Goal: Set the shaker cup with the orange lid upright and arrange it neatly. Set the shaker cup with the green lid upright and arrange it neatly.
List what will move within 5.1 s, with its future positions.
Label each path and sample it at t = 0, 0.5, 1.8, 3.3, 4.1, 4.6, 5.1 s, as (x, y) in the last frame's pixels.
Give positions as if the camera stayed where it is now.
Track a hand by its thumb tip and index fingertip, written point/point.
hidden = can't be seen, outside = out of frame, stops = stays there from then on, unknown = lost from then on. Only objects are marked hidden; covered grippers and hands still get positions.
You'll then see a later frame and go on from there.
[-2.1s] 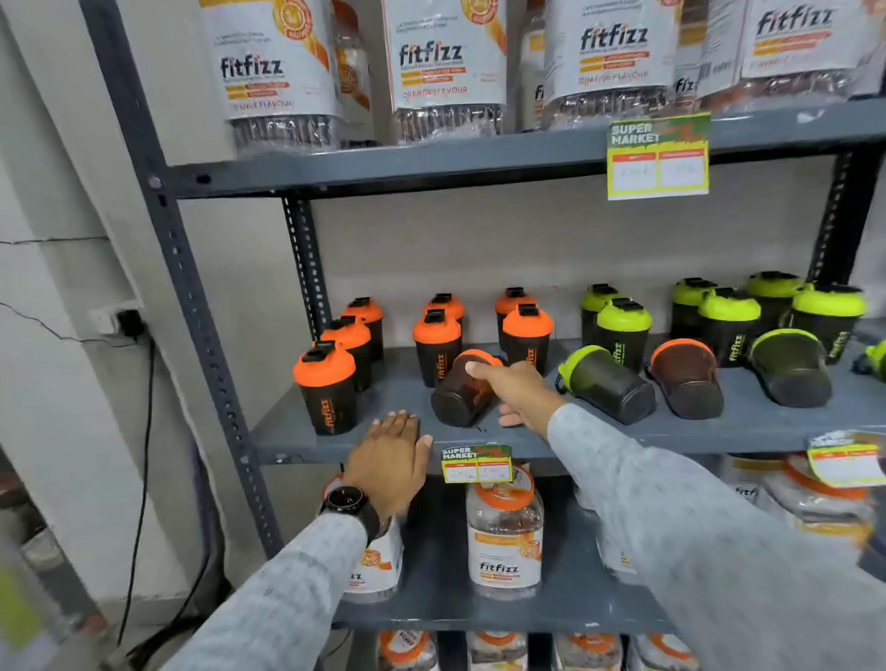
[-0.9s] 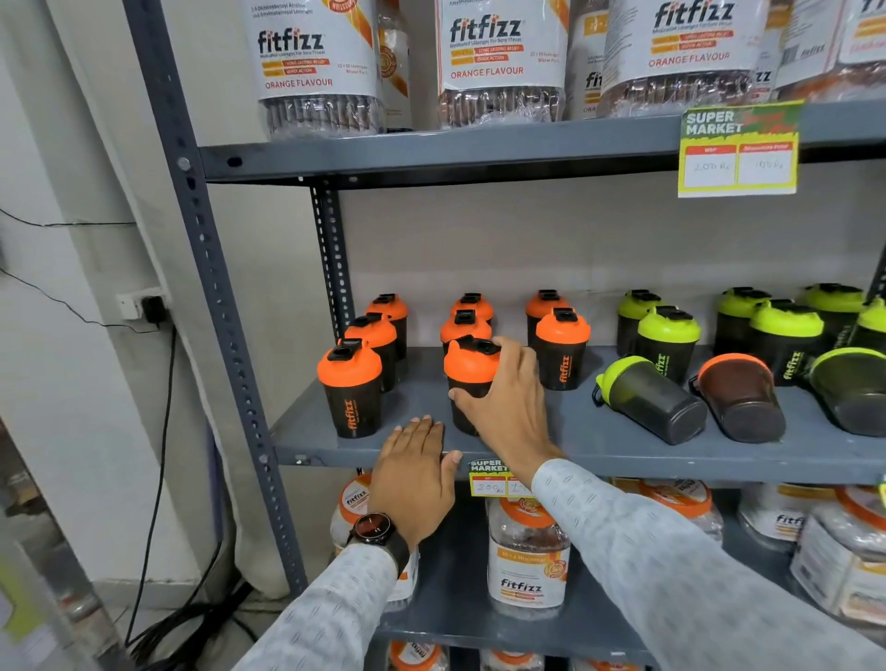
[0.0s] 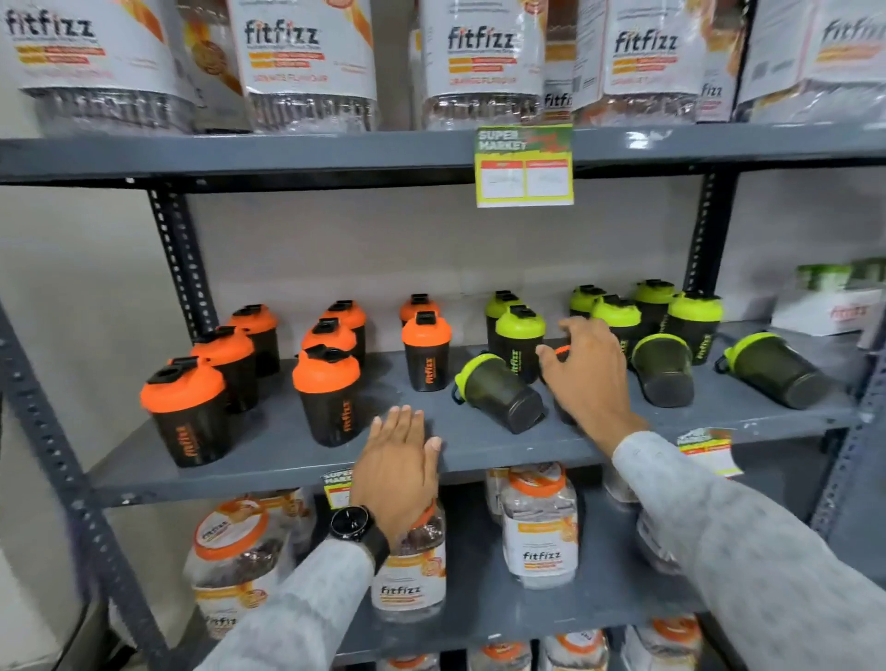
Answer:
black shaker cup with orange lid: (559, 379) (571, 382) (438, 388) stops
black shaker cup with green lid: (498, 392) (498, 392) (498, 392) (522, 366) (529, 377) stops
left hand: (433, 440)/(417, 416) (435, 440)/(414, 421) (425, 452)/(398, 423) (434, 451)/(401, 426) (448, 452)/(423, 418) (646, 416)/(599, 394) (638, 416)/(591, 403)
right hand: (542, 353)/(563, 332) (548, 368)/(572, 374) (422, 416)/(471, 357) (506, 387)/(539, 357) (565, 387)/(601, 353) (673, 339)/(699, 355) (658, 338)/(676, 346)

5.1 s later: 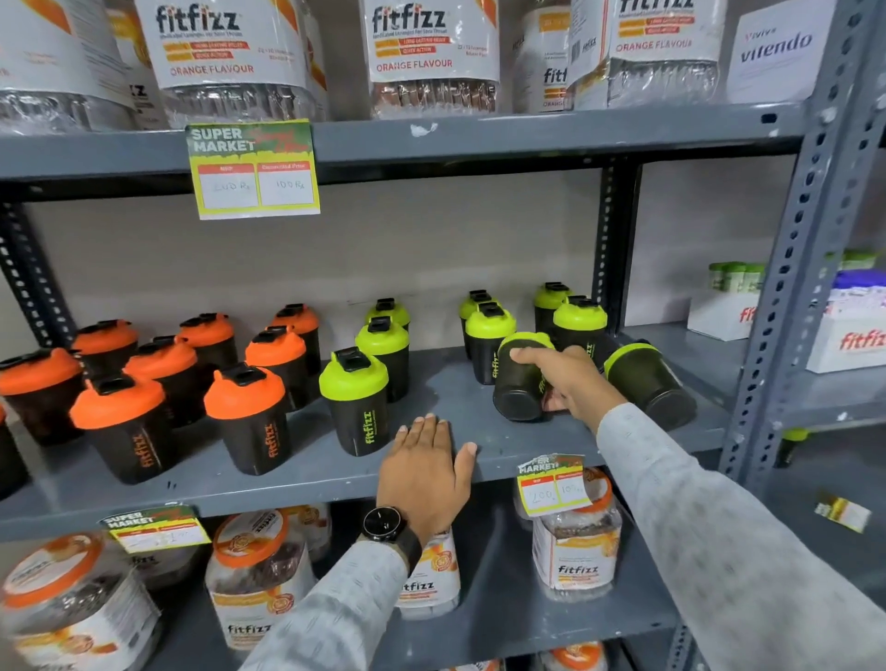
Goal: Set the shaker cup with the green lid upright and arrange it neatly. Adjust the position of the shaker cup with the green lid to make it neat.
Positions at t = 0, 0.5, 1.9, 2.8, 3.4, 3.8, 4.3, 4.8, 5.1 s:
black shaker cup with green lid: (648, 385) (648, 385) (637, 380) (618, 370) (618, 371) (621, 366) (639, 365) stops
left hand: (469, 444)/(440, 426) (468, 444)/(440, 423) (487, 443)/(456, 424) (488, 441)/(458, 417) (517, 420)/(476, 394) (564, 391)/(482, 377) (553, 399)/(495, 369) (565, 405)/(480, 368) (541, 479)/(529, 452)
right hand: (508, 353)/(536, 360) (495, 397)/(544, 351) (615, 360)/(645, 369) (605, 382)/(628, 365) (628, 404)/(676, 365) (601, 394)/(656, 349) (609, 393)/(655, 367) (609, 397)/(672, 354) (658, 463)/(699, 411)

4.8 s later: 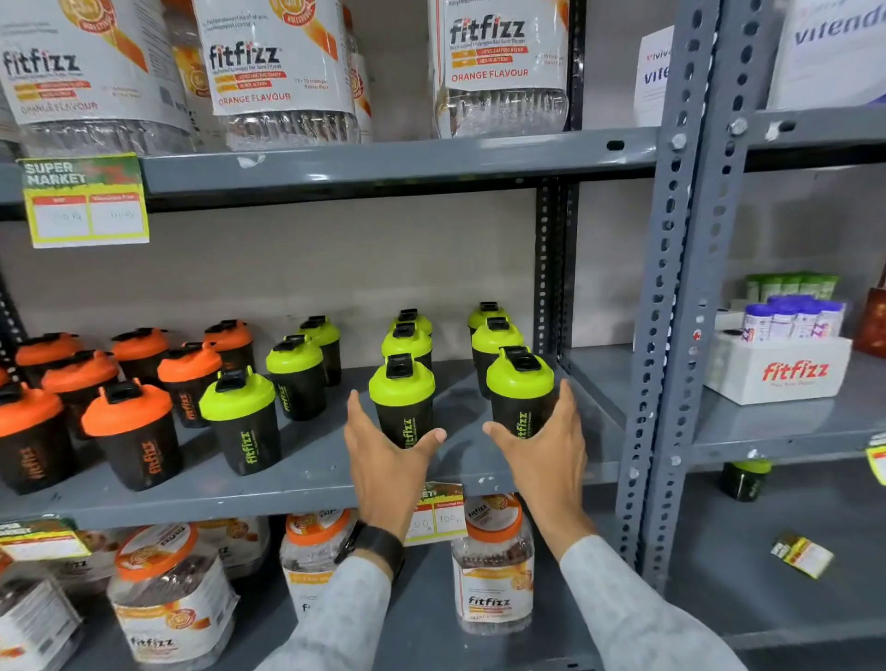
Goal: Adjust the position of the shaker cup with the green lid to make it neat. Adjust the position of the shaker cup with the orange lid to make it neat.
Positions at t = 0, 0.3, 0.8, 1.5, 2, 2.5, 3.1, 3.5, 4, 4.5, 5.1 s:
black shaker cup with green lid: (242, 421) (242, 421) (242, 421) (242, 421) (242, 421) (242, 421) (242, 421) (246, 414) (264, 416) stops
left hand: (440, 432)/(358, 391) (394, 509)/(379, 480) (442, 426)/(362, 402) (431, 431)/(381, 411) (431, 431)/(381, 410) (336, 451)/(298, 430) (156, 451)/(76, 435) (159, 444)/(96, 424) (146, 454)/(118, 413) (150, 454)/(120, 413) (142, 458)/(110, 412)
right hand: (487, 425)/(561, 382) (531, 497)/(576, 443) (491, 428)/(562, 386) (494, 433)/(540, 405) (494, 431)/(543, 403) (473, 445)/(508, 414) (207, 462)/(288, 402) (209, 453)/(269, 412) (224, 452)/(281, 419) (224, 453)/(279, 417) (217, 457)/(282, 416)

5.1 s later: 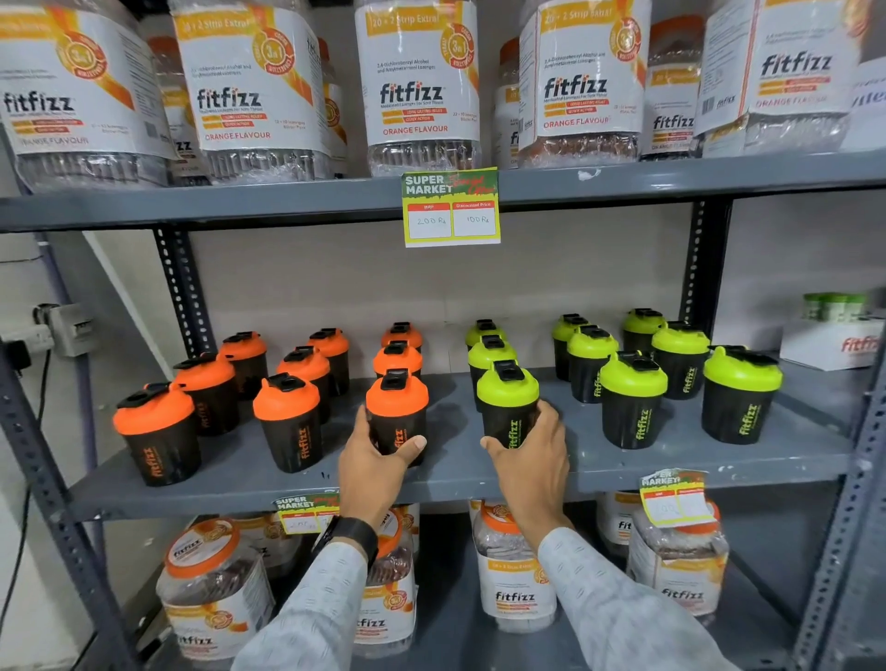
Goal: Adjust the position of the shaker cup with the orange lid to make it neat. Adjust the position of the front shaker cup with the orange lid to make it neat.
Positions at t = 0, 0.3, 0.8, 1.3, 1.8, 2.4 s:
black shaker cup with orange lid: (159, 433) (159, 433) (159, 433) (172, 427) stops
left hand: (422, 440)/(382, 398) (366, 456)/(328, 428) (202, 469)/(165, 448) (193, 449)/(117, 416) (182, 450)/(111, 418) (180, 453)/(107, 420)
right hand: (482, 441)/(536, 405) (506, 455)/(536, 423) (312, 476)/(322, 451) (263, 462)/(316, 401) (249, 457)/(302, 421) (240, 456)/(294, 424)

